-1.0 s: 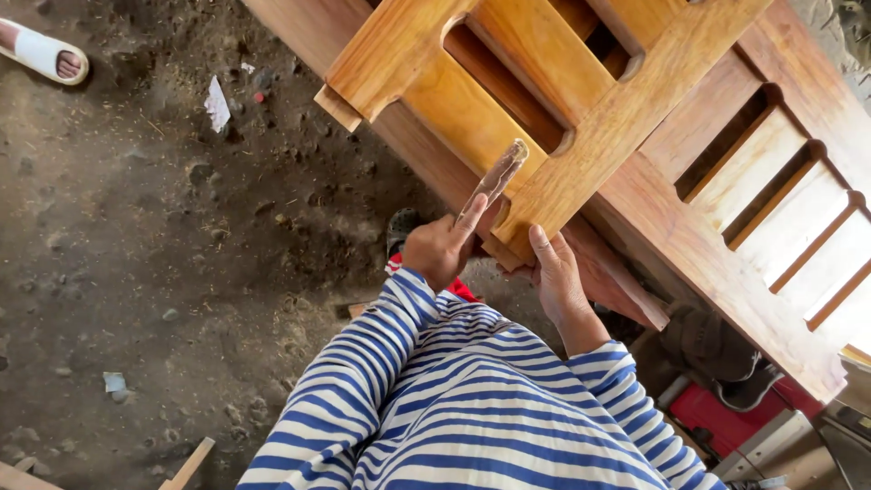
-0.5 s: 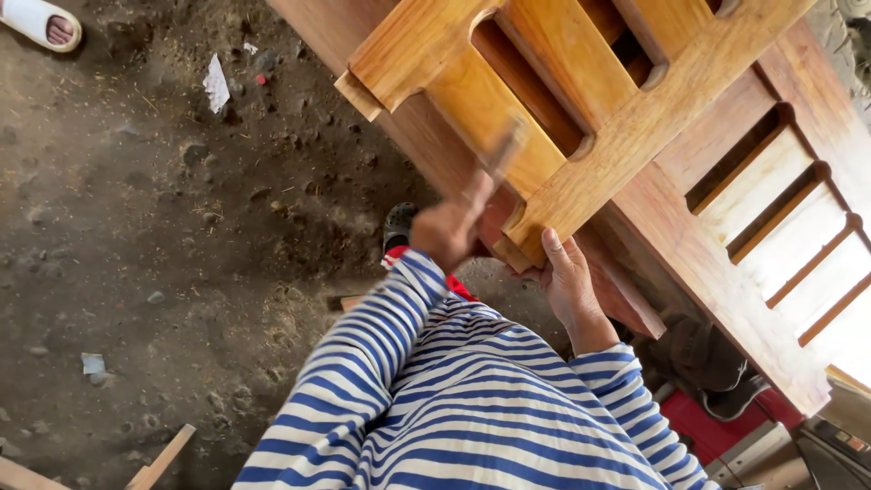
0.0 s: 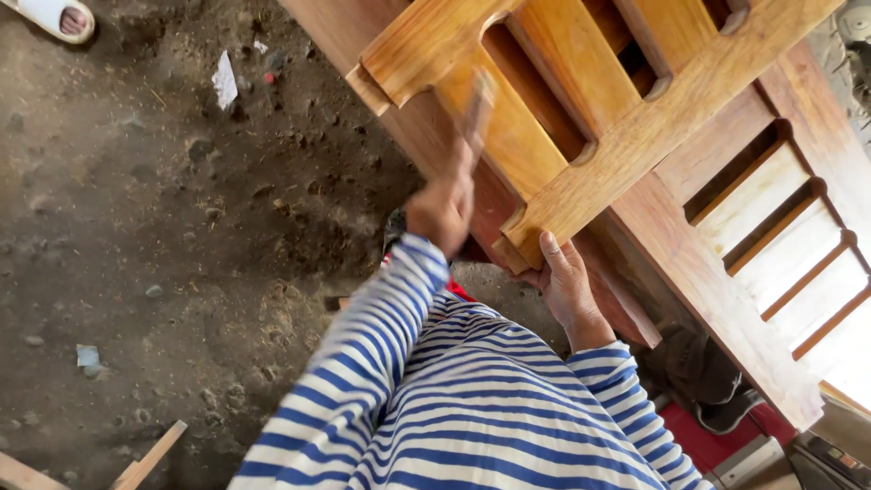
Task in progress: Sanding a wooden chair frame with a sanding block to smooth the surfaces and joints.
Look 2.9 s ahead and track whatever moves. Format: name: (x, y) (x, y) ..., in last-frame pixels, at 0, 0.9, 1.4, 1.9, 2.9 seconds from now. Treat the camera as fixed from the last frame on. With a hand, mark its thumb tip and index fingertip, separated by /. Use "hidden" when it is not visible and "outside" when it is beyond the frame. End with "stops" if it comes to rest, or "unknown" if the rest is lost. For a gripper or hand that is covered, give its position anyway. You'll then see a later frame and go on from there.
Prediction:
narrow sanding block: (475, 120) (463, 88) (531, 188) (529, 173) (517, 168)
left hand: (461, 173)/(463, 138) (448, 148)/(444, 122) (474, 216)/(509, 192) (491, 216)/(511, 193) (476, 209)/(489, 179)

